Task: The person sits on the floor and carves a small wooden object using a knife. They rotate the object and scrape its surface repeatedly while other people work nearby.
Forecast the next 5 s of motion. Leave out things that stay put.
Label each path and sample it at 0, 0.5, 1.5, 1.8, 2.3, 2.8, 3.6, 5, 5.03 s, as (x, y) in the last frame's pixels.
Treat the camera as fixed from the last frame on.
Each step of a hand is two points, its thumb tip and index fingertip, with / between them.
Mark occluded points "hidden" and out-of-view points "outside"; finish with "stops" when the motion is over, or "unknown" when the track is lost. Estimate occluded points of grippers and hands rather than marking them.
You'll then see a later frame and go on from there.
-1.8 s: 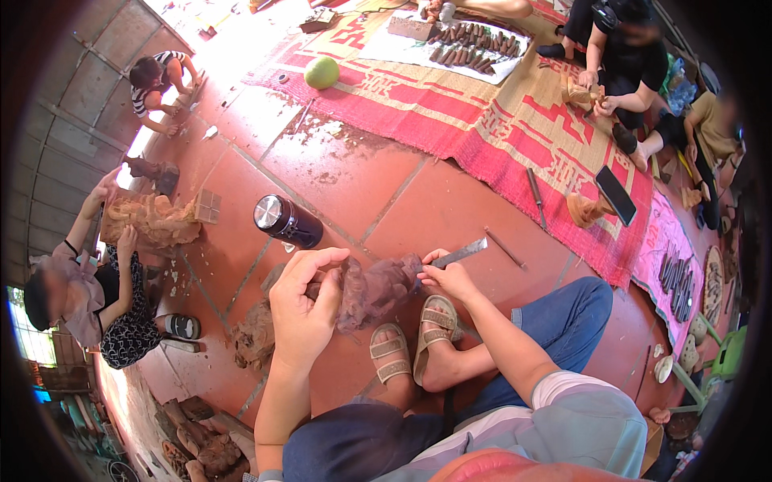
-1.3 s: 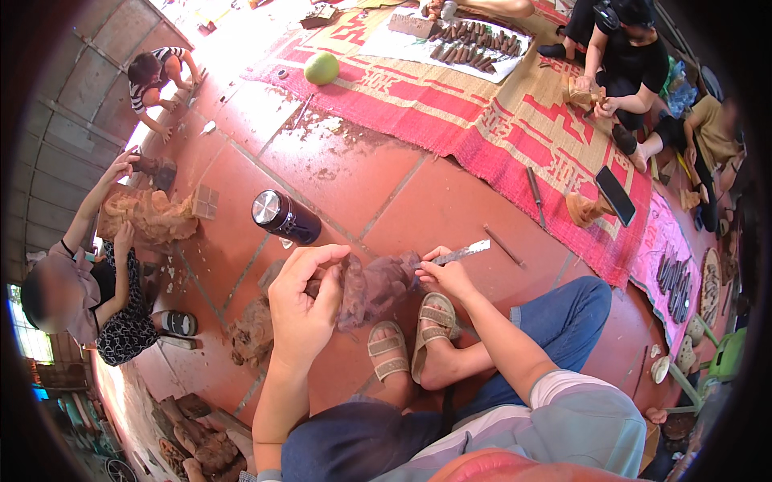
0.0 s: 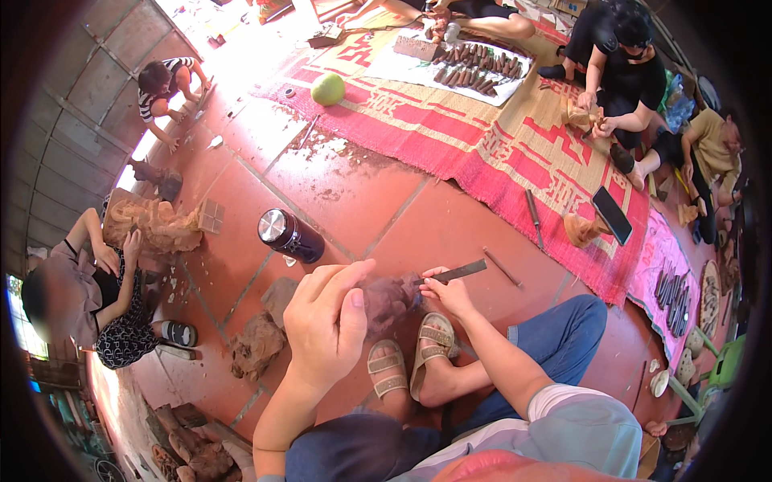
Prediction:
dark reddish wooden statue: (381, 305) (382, 305) (381, 306) (363, 307) stops
flat metal carving knife: (456, 272) (456, 274) (452, 282) (442, 283) (447, 280) (436, 271) (415, 267) stops
left hand: (354, 287)/(362, 266) (355, 288)/(364, 269) (359, 289)/(366, 269) (320, 267)/(338, 251) (336, 269)/(343, 256) (338, 272)/(346, 260) (336, 275)/(345, 263) (344, 275)/(351, 263) (343, 275)/(351, 263)
right hand: (428, 279)/(426, 275) (428, 280)/(426, 276) (425, 284)/(424, 280) (422, 283)/(421, 279) (415, 283)/(418, 280) (403, 277)/(406, 277) (389, 279)/(392, 276) stops

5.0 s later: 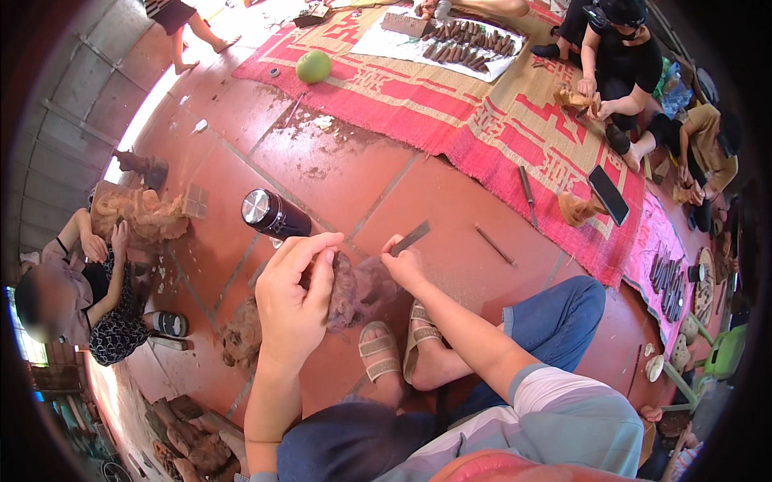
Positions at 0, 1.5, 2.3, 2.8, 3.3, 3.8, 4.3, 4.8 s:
flat metal carving knife: (408, 240) (423, 245) (414, 246) (452, 247) (440, 249) (432, 244) (428, 241) (424, 241)
right hand: (382, 255)/(385, 252) (387, 255)/(391, 255) (381, 258)/(389, 258) (416, 250)/(421, 247) (402, 256)/(404, 252) (398, 256)/(401, 252) stops

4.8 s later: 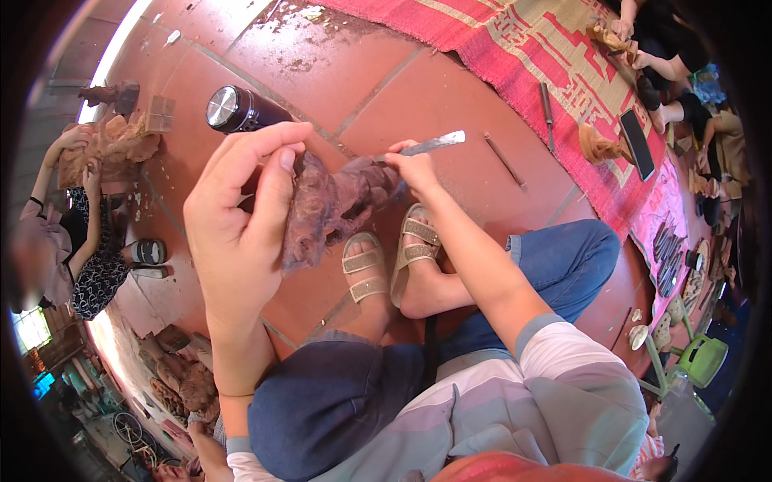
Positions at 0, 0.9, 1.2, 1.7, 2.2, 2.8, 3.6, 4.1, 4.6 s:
dark reddish wooden statue: (335, 202) (337, 205) (337, 203) (337, 204) (336, 203) (341, 200) (347, 197) stops
left hand: (289, 157)/(304, 134) (285, 155)/(301, 135) (283, 157)/(297, 134) (284, 156)/(299, 133) (281, 157)/(294, 135) (277, 156)/(292, 133) (268, 157)/(281, 137) (268, 155)/(281, 135) (278, 160)/(292, 137)

